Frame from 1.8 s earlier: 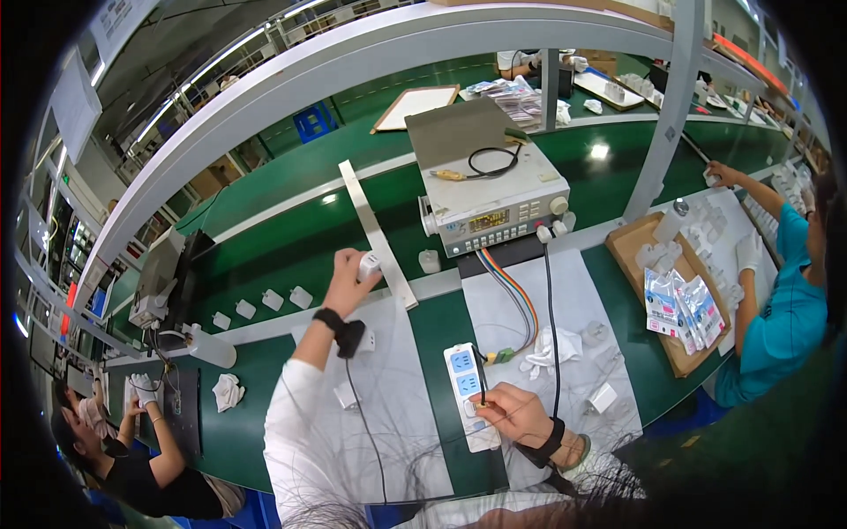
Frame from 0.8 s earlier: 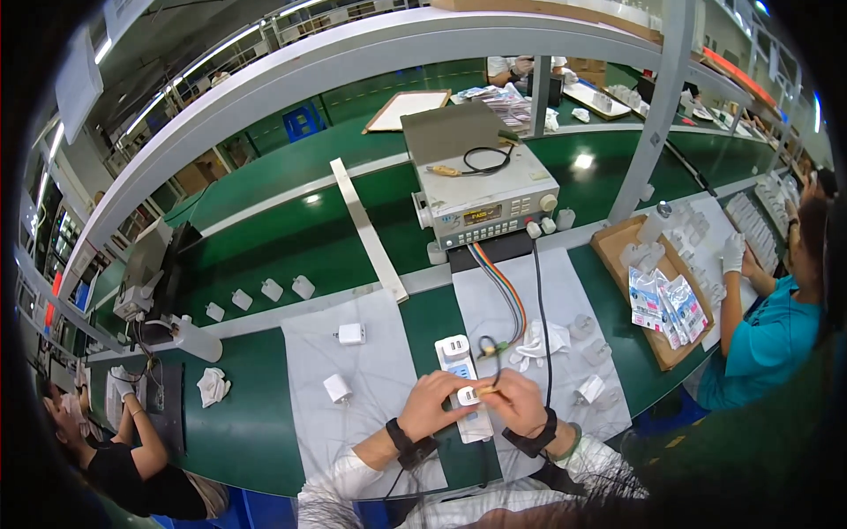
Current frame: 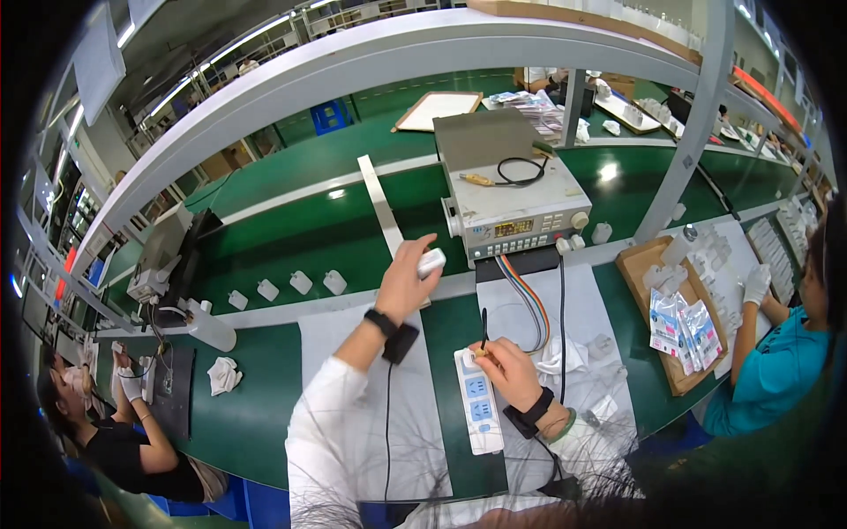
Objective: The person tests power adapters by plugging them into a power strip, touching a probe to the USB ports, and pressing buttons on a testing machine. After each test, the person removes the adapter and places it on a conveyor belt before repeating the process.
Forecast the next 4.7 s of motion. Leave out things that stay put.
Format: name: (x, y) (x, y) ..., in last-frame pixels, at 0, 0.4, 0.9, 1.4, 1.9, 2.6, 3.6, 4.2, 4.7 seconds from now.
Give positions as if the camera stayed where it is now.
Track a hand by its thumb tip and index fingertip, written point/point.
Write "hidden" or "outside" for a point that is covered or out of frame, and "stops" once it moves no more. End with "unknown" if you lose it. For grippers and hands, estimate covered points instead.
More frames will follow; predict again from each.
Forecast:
yellow-tipped test probe with black cable: (480, 352) (479, 357) (481, 350) (473, 350) (486, 351) (491, 405) (483, 407) (484, 406) (500, 401)
white USB power adapter: (430, 262) (463, 263) (463, 263) (463, 263) (463, 263) hidden hidden hidden hidden
white USB power adapter: (470, 360) (470, 360) (470, 360) (470, 360) (471, 358) (423, 275) (458, 262) (458, 262) hidden
white USB power adapter: (335, 282) (335, 282) (397, 286) (488, 411) stops
white USB power adapter: (300, 282) (300, 282) (300, 282) (300, 282) (300, 282) (300, 282) (384, 268) (470, 356) (469, 359)
left hand: (434, 277)/(432, 247) (407, 259)/(408, 253) (381, 299)/(379, 277) (475, 418)/(480, 394) (470, 374)/(469, 350) (432, 288)/(427, 252) (387, 285)/(384, 263) (470, 372)/(468, 346) (480, 420)/(486, 393)
right hand: (477, 360)/(476, 347) (479, 365)/(476, 350) (477, 361)/(477, 349) (473, 359)/(474, 346) (484, 362)/(482, 352) (485, 414)/(486, 400) (482, 416)/(483, 401) (481, 415)/(483, 400) (492, 400)/(492, 391)

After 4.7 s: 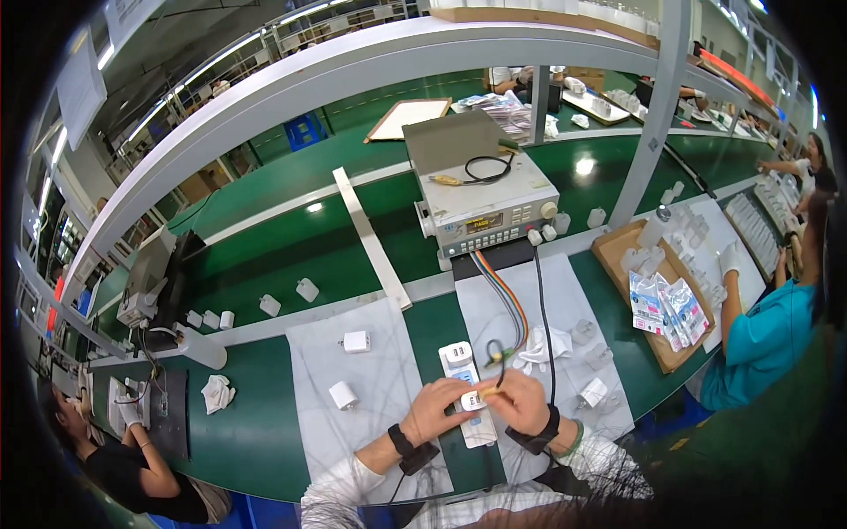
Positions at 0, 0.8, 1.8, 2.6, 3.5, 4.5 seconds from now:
yellow-tipped test probe with black cable: (488, 391) (461, 348) (461, 345) (462, 346) (488, 393) (471, 402)
white USB power adapter: (471, 399) (413, 264) (443, 259) (443, 259) hidden hidden
white USB power adapter: (458, 353) (458, 353) (458, 353) (456, 354) (455, 350) (425, 258)
white USB power adapter: (307, 288) (307, 288) (440, 360) (468, 402) stops
left hand: (472, 414)/(475, 387) (414, 273)/(413, 253) (438, 383)/(435, 354) (458, 371)/(452, 345) (463, 368)/(460, 343) (315, 288)/(312, 280)
right hand: (481, 391)/(480, 383) (462, 354)/(460, 342) (461, 355)/(461, 341) (462, 354)/(463, 342) (487, 398)/(485, 392) (471, 409)/(465, 396)

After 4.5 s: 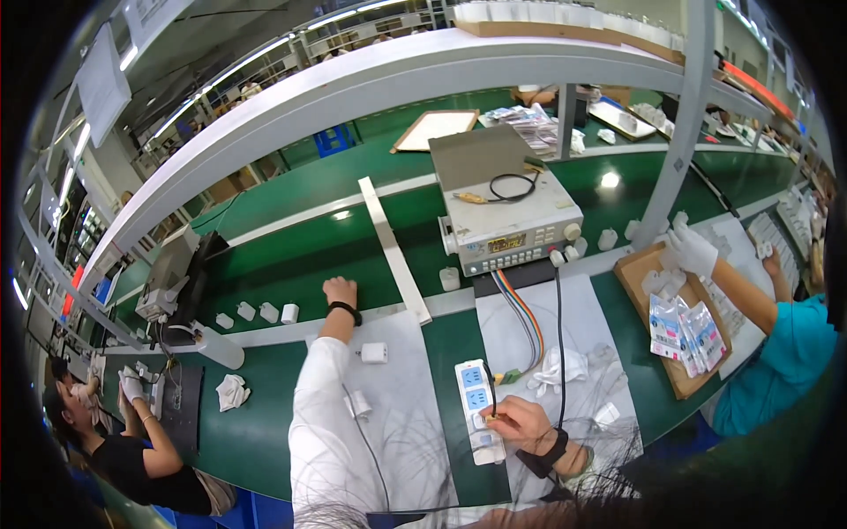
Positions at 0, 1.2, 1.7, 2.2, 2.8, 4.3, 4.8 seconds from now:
yellow-tipped test probe with black cable: (491, 417) (518, 409) (491, 361) (485, 366) (486, 362) (514, 402) (501, 412)
white USB power adapter: (480, 421) (494, 415) (489, 414) (447, 278) (460, 277) hidden hidden
white USB power adapter: (479, 370) (479, 370) (479, 370) (479, 370) (479, 370) (485, 365) (464, 314)
white USB power adapter: (373, 352) (373, 352) (373, 352) (387, 349) (404, 345) (491, 415) (491, 415)
left hand: (349, 293)/(346, 285) (497, 427)/(499, 404) (493, 422)/(495, 401) (446, 288)/(444, 270) (397, 361)/(399, 341) (484, 382)/(485, 358) (466, 335)/(463, 301)
right hand: (490, 423)/(485, 411) (509, 411)/(504, 399) (492, 367)/(487, 357) (485, 371)/(484, 362) (490, 370)/(487, 359) (512, 405)/(508, 398) (500, 419)/(498, 407)

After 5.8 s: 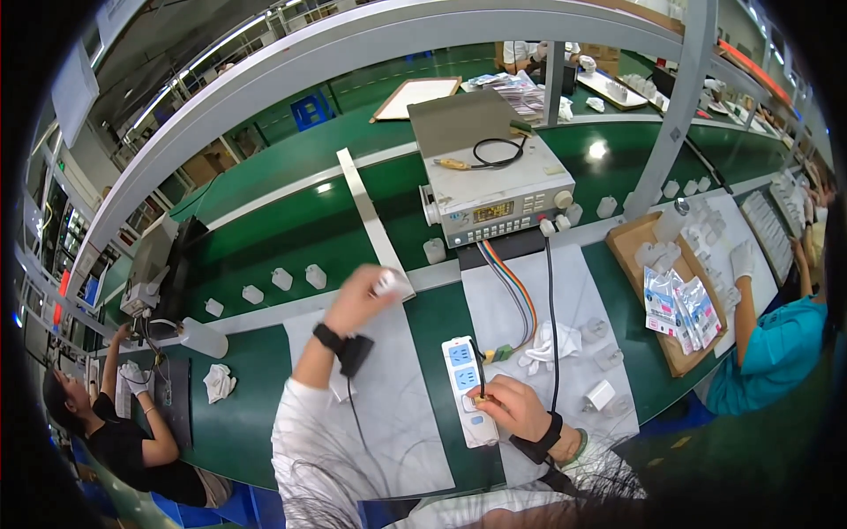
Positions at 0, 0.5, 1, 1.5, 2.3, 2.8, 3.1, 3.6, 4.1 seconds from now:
yellow-tipped test probe with black cable: (480, 398) (479, 397) (480, 396) (477, 337) (504, 324) (513, 330) (510, 332) (468, 332) (463, 341)
white USB power adapter: (389, 282) (462, 347) (462, 350) (462, 350) (464, 347) (437, 328) (450, 337) (459, 349) (453, 352)
left hand: (394, 294)/(391, 269) (464, 360)/(467, 333) (469, 409)/(470, 379) (480, 412)/(484, 386) (462, 362)/(459, 335) (441, 335)/(436, 309) (466, 352)/(451, 327) (474, 360)/(454, 340) (477, 412)/(477, 385)
right hand: (478, 407)/(475, 393) (477, 404)/(474, 391) (480, 402)/(476, 390) (475, 344)/(471, 336) (497, 331)/(491, 327) (509, 335)/(501, 332) (504, 339)/(497, 336) (466, 342)/(467, 331) (457, 349)/(462, 340)

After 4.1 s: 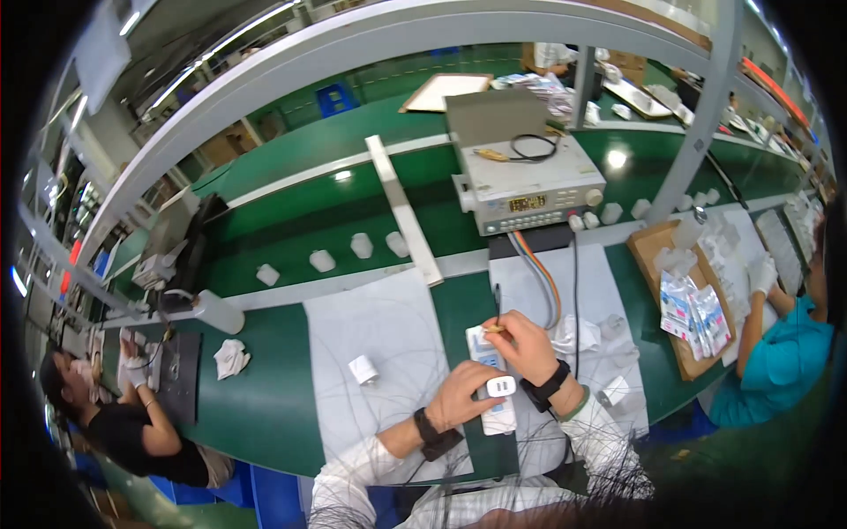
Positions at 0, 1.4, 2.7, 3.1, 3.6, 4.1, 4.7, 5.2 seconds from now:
yellow-tipped test probe with black cable: (492, 328) (491, 329) (519, 377) (508, 383) (506, 388) (504, 384) (504, 384) (510, 319)
white USB power adapter: (482, 339) (482, 339) (493, 333) (461, 276) (484, 235) (484, 235) (484, 235) hidden
white USB power adapter: (397, 243) (467, 355) (499, 387) stops
white USB power adapter: (361, 245) (361, 245) (361, 245) (361, 245) (404, 268) (450, 293) (490, 337) (490, 337)
left hand: (497, 400)/(500, 373) (463, 372)/(459, 341) (489, 350)/(488, 326) (464, 298)/(458, 263) (420, 229)/(419, 219) (442, 301)/(441, 281) (480, 364)/(483, 334) (497, 401)/(504, 375)
right hand: (486, 335)/(491, 327) (487, 339)/(488, 325) (517, 382)/(510, 379) (501, 391)/(499, 380) (498, 399)/(497, 385) (496, 396)/(495, 381) (499, 392)/(498, 380) (507, 329)/(504, 323)

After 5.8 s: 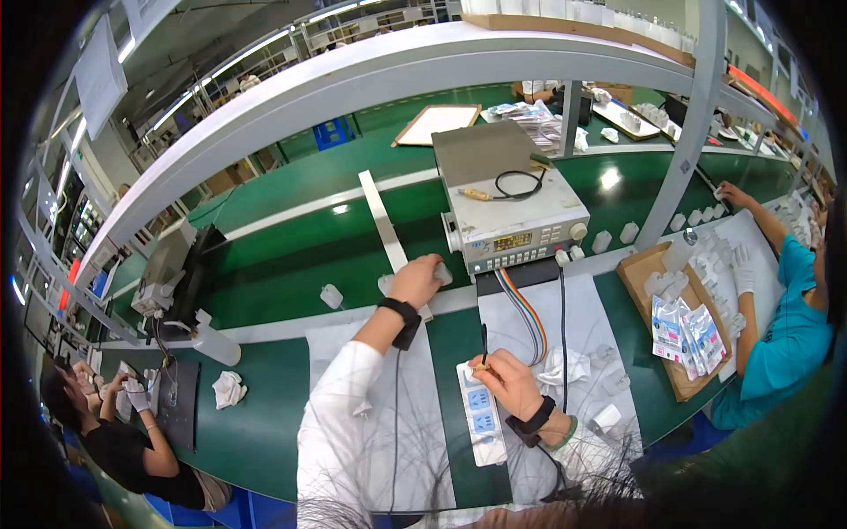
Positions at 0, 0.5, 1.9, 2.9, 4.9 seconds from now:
yellow-tipped test probe with black cable: (480, 368) (478, 367) (478, 365) (497, 416) (506, 374)
white USB power adapter: (471, 374) (471, 374) (471, 374) (445, 312) hidden
white USB power adapter: (386, 284) hidden (489, 419) stops
left hand: (438, 280)/(437, 259) (391, 284)/(392, 267) (483, 432)/(492, 399) (449, 333)/(443, 300) (486, 432)/(489, 406)
right hand: (476, 373)/(476, 363) (475, 376)/(474, 365) (477, 372)/(478, 361) (490, 424)/(490, 412) (496, 391)/(494, 382)

